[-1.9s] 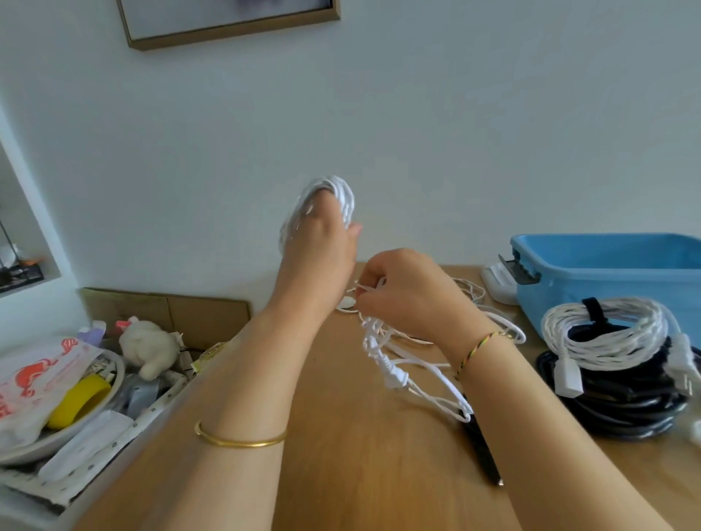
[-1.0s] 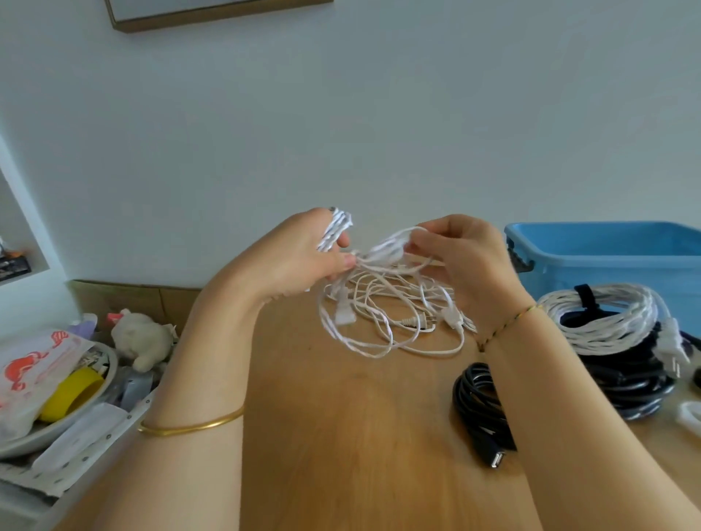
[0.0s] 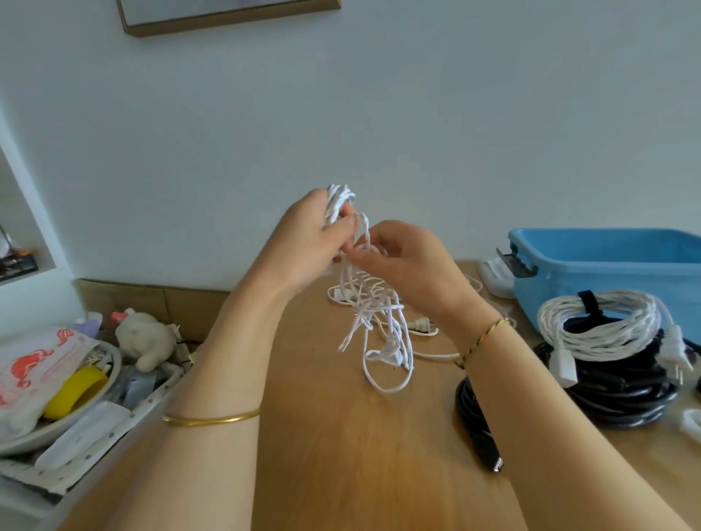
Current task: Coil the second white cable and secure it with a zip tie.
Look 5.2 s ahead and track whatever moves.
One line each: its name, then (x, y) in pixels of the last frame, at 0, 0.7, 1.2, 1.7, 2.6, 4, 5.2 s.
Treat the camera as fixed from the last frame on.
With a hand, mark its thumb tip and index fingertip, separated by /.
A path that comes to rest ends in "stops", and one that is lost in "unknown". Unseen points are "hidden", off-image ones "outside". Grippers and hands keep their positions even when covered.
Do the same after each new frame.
white twisted extension cable: (348, 224) (337, 261) (345, 243) (264, 227) (317, 234) (345, 237) (304, 207)
left hand: (350, 216)/(351, 220) (361, 226)/(374, 268) (315, 184)/(338, 203) (221, 180)/(255, 187) (314, 182)/(355, 205) (367, 217)/(362, 250) (259, 148)/(296, 168)
right hand: (346, 249)/(361, 259) (385, 235)/(386, 236) (393, 244)/(384, 245) (451, 269)/(455, 267) (349, 228)/(379, 239) (375, 233)/(363, 229) (406, 313)/(409, 327)

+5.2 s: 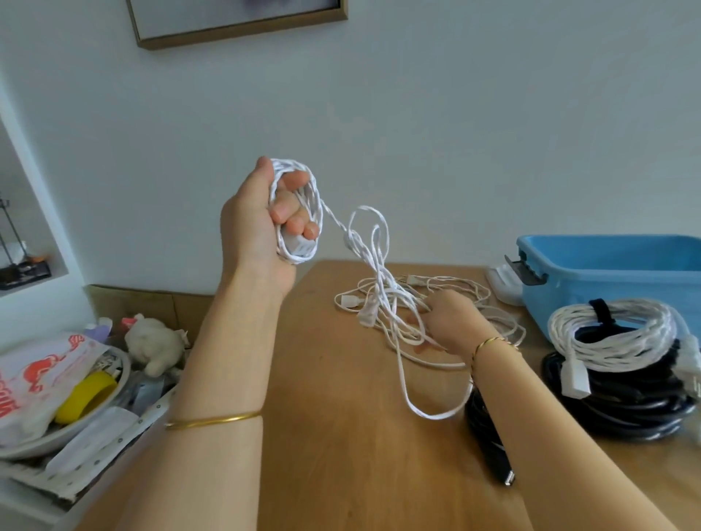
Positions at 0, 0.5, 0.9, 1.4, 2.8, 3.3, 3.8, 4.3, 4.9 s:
white twisted extension cable: (312, 217) (341, 231) (339, 252) (367, 258) (367, 244) (358, 238) (352, 246) (314, 255) (353, 251)
left hand: (268, 159)/(305, 179) (320, 170)/(349, 198) (352, 235)/(350, 262) (396, 271)/(362, 283) (380, 256)/(362, 280) (368, 252)/(353, 264) (366, 262)/(350, 287) (325, 262)/(319, 283) (315, 254)/(317, 271)
right hand: (415, 322)/(417, 336) (341, 289)/(349, 284) (396, 262)/(396, 273) (394, 260)/(395, 255) (388, 278)/(392, 286) (393, 266)/(390, 274) (409, 247)/(410, 253) (405, 326)/(408, 332) (425, 250)/(408, 255)

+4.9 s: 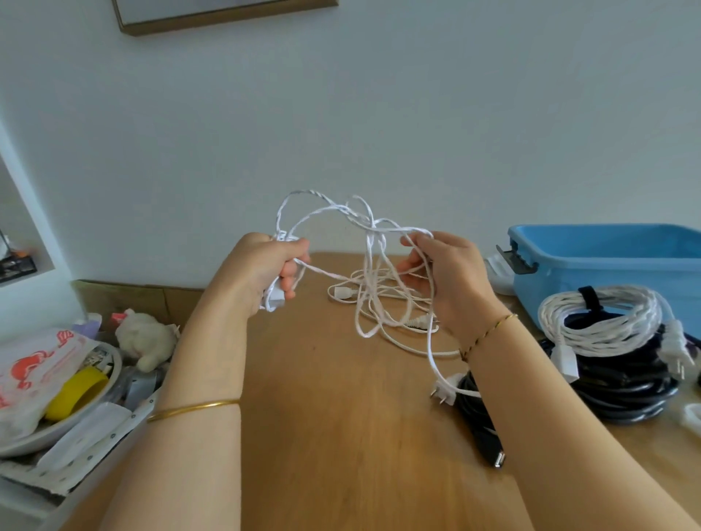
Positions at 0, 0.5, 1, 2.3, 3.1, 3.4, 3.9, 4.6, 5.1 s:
white twisted extension cable: (345, 241) (307, 261) (297, 251) (244, 215) (316, 227) (302, 210) (331, 263) (318, 231) (285, 209)
left hand: (307, 244)/(309, 262) (314, 244)/(308, 251) (307, 226)/(285, 233) (196, 160)/(222, 162) (298, 174)/(326, 183) (290, 175)/(294, 174) (355, 244)/(344, 259) (295, 181)/(330, 185) (297, 208)/(300, 223)
right hand: (417, 240)/(401, 245) (418, 278)/(416, 270) (432, 270)/(420, 257) (423, 323)/(423, 333) (360, 240)/(343, 253) (333, 300)/(322, 319) (400, 230)/(387, 227) (365, 250)/(346, 265) (339, 292)/(336, 302)

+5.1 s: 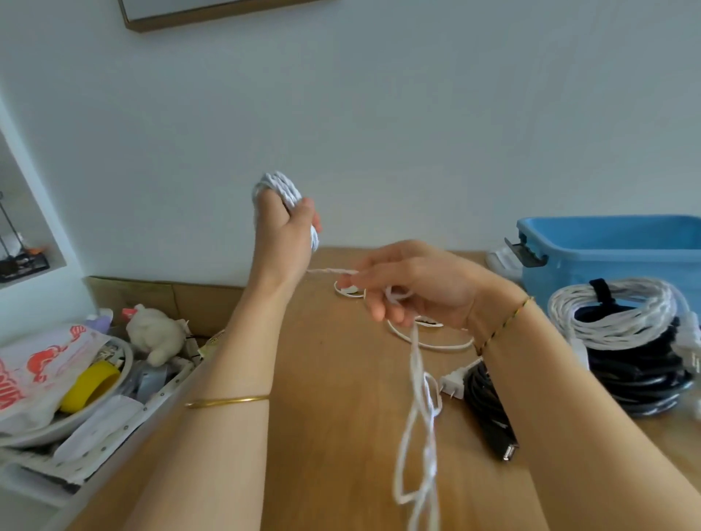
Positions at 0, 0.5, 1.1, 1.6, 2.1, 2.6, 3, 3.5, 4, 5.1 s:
white twisted extension cable: (291, 203) (350, 242) (349, 257) (286, 218) (353, 243) (292, 229) (262, 218) (267, 240) (355, 275) (257, 207)
left hand: (304, 202)/(306, 217) (385, 241)/(357, 267) (360, 213)/(372, 254) (262, 179)/(272, 184) (400, 256)/(369, 260) (306, 238)/(288, 247) (277, 223)/(266, 228) (273, 236)/(279, 241) (384, 275)/(373, 283) (259, 207)/(258, 212)
right hand: (347, 285)/(343, 295) (395, 249)/(396, 220) (409, 241)/(397, 258) (348, 291)/(351, 307) (390, 243)/(403, 252) (421, 252)/(406, 253) (425, 269)/(420, 255) (409, 257)/(412, 270) (418, 218)/(421, 215) (449, 221)/(446, 243)

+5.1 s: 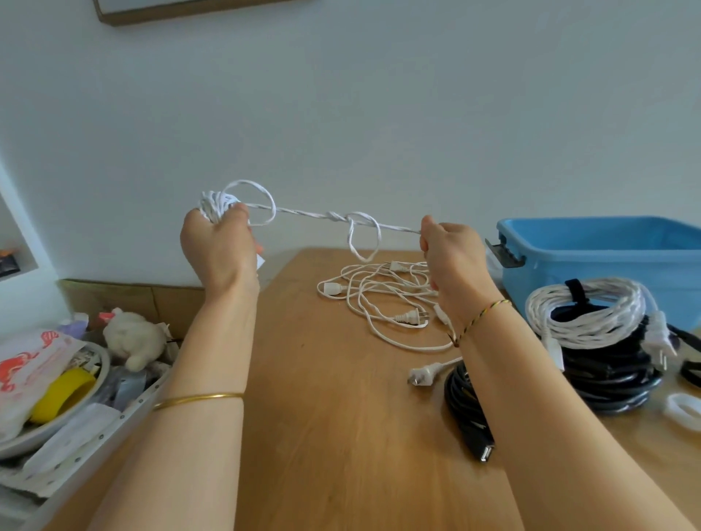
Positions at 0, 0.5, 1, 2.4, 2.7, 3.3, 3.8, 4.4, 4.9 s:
white twisted extension cable: (232, 208) (204, 208) (326, 222) (298, 210) (350, 253) (294, 230) (233, 246) (280, 249) (285, 222)
left hand: (235, 208)/(234, 213) (211, 216)/(211, 208) (337, 222)/(335, 229) (322, 218)/(311, 215) (385, 281)/(357, 264) (307, 239)/(295, 246) (241, 220)/(243, 227) (292, 210)/(320, 225) (302, 209)/(286, 202)
right hand: (428, 222)/(425, 245) (441, 245)/(433, 261) (362, 233)/(350, 209) (360, 296)/(360, 298) (381, 252)/(374, 248) (395, 248)/(384, 248) (357, 260)/(369, 276) (414, 251)/(410, 275) (328, 319)/(317, 320)

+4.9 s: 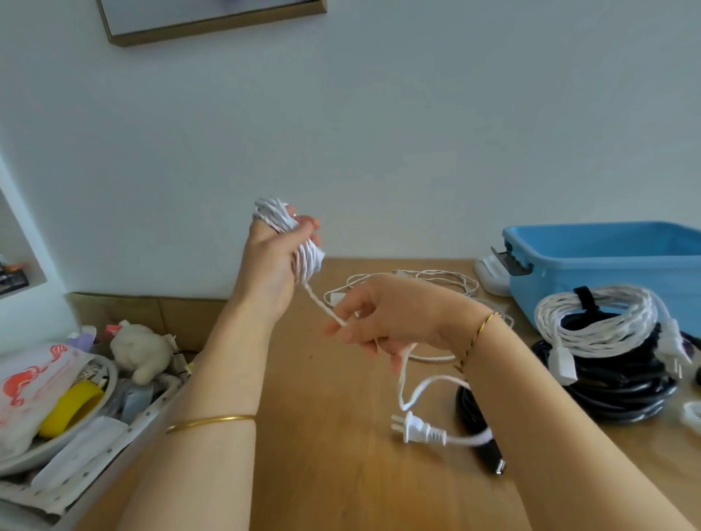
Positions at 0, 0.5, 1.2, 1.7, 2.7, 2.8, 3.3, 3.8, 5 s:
white twisted extension cable: (294, 235) (345, 285) (294, 242) (356, 288) (536, 342) (557, 368) (621, 444) (639, 455) (579, 406)
left hand: (310, 223)/(294, 215) (381, 266)/(360, 292) (290, 210)/(287, 217) (371, 236)/(384, 276) (583, 268)/(594, 292) (602, 293)/(612, 316) (630, 342)/(640, 376) (648, 380)/(638, 391) (587, 328)/(574, 346)
right hand: (338, 332)/(327, 332) (365, 249)/(374, 254) (325, 326)/(338, 345) (373, 246)/(379, 244) (584, 257)/(569, 299) (600, 290)/(586, 328) (652, 357)/(639, 393) outside outside

